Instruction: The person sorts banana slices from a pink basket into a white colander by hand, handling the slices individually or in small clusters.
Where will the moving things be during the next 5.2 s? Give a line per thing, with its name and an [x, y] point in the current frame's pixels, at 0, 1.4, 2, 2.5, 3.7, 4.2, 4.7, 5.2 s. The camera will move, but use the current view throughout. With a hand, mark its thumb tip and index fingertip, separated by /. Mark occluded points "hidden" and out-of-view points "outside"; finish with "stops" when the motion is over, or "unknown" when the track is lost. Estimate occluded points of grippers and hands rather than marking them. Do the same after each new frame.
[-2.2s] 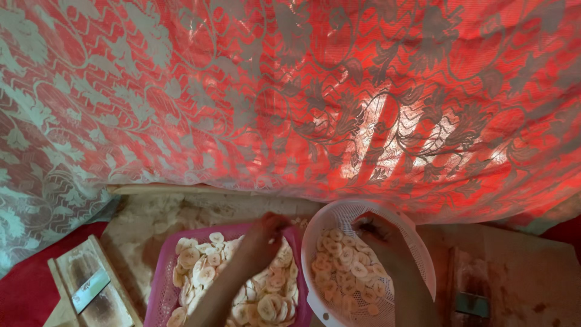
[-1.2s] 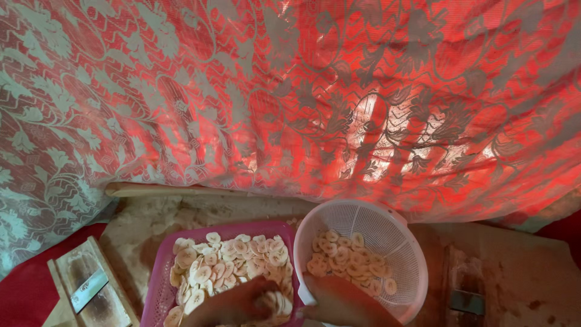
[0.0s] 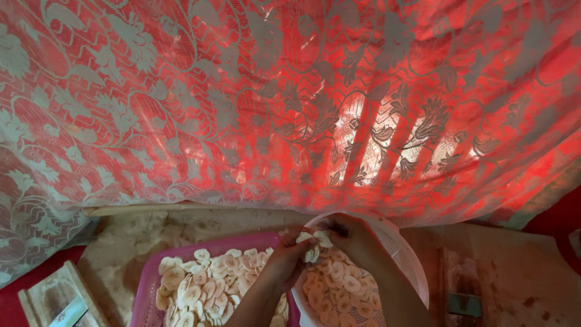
bunch of banana slices: [312, 244] [306, 236] stops
left hand: [312, 239]/[314, 233] [299, 230]/[309, 218] [297, 234]/[305, 219] [298, 236]/[305, 217] [296, 235]/[305, 219] [299, 237]/[307, 217] [291, 228]/[303, 218] [294, 232]/[305, 220]
right hand: [329, 235]/[326, 226] [312, 246]/[309, 229] [337, 250]/[332, 243] [315, 243]/[310, 231] [319, 263]/[318, 256] [314, 247]/[315, 237] [313, 251]/[314, 237] [310, 245]/[311, 225]

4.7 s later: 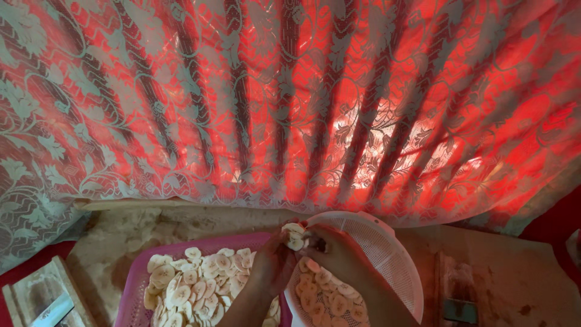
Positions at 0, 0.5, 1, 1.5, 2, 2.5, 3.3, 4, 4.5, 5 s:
left hand: [282, 230]/[295, 220] [285, 235]/[297, 222] [281, 232]/[296, 222] [282, 232]/[295, 221] [281, 232]/[295, 219] [285, 235]/[296, 219] [286, 229]/[302, 218] [290, 230]/[306, 220] [288, 230]/[305, 219] [300, 242]/[308, 220]
right hand: [303, 255]/[305, 241] [301, 249]/[302, 228] [301, 250]/[303, 235] [301, 250]/[298, 233] [302, 252]/[301, 242] [315, 262]/[312, 255] [308, 244]/[306, 224] [306, 246]/[310, 229] [304, 249]/[308, 225] [321, 243]/[318, 234]

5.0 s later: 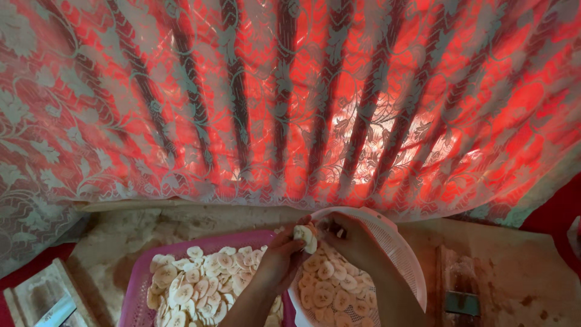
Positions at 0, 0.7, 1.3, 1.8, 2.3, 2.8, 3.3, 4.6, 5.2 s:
left hand: [301, 241]/[308, 219] [301, 245]/[307, 217] [298, 242]/[301, 215] [301, 239]/[303, 216] [304, 241]/[300, 218] [300, 236]/[306, 220] [291, 233]/[303, 217] [295, 239]/[304, 216] [301, 241]/[306, 221]
right hand: [322, 241]/[318, 233] [337, 228]/[337, 228] [303, 248]/[304, 228] [321, 238]/[316, 223] [329, 233]/[326, 224] [333, 231]/[332, 218] [305, 244]/[303, 235] [305, 248]/[305, 234] [313, 242]/[308, 224]

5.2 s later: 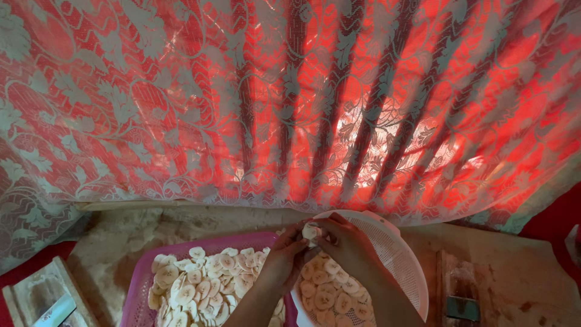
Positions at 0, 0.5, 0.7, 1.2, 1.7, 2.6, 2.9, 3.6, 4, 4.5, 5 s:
right hand: [317, 242]/[312, 224] [326, 257]/[325, 249] [324, 241]/[325, 233] [336, 235]/[338, 235] [320, 245]/[316, 226] [322, 245]/[318, 231] [319, 244]/[316, 232] [332, 247]/[332, 241] [319, 245]/[320, 229] [322, 246]/[321, 234] [324, 247]/[321, 232]

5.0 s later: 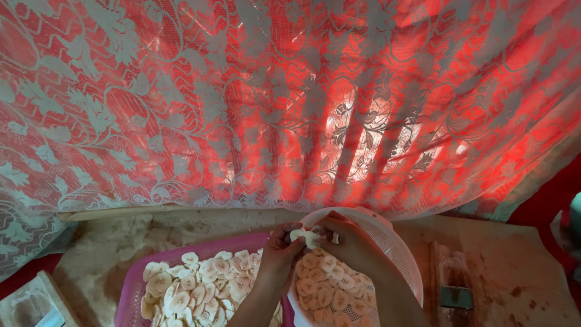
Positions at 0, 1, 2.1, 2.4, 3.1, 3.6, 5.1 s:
left hand: [300, 237]/[300, 225] [296, 239]/[302, 222] [303, 237]/[305, 227] [302, 238]/[303, 227] [303, 237]/[302, 228] [287, 231]/[292, 219] [260, 238]/[267, 229]
right hand: [316, 244]/[313, 229] [323, 244]/[325, 241] [318, 239]/[316, 227] [318, 241]/[320, 233] [325, 234]/[326, 230] [327, 222]/[330, 227] [301, 237]/[297, 224]

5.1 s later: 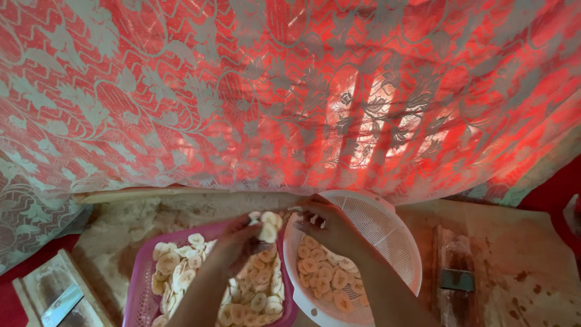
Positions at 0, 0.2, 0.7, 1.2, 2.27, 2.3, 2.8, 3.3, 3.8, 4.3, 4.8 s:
bunch of banana slices: [267, 226] [296, 236] [299, 224] [290, 219] [289, 224] [289, 223] [291, 219] [295, 220] stops
left hand: [259, 225]/[265, 216] [291, 229]/[295, 218] [294, 228]/[300, 217] [279, 216]/[292, 208] [278, 221]/[290, 206] [278, 221]/[290, 206] [276, 216]/[295, 205] [293, 228]/[296, 210] [293, 227]/[298, 212] [300, 228]/[301, 214] [301, 229]/[301, 214]
right hand: [299, 224]/[294, 211] [298, 222]/[298, 207] [325, 201]/[318, 205] [309, 222]/[309, 213] [298, 246]/[291, 226] [298, 247]/[292, 226] [293, 240]/[290, 228] [312, 224]/[314, 211] [308, 227]/[309, 219] [308, 234]/[304, 215] [325, 212]/[324, 202]

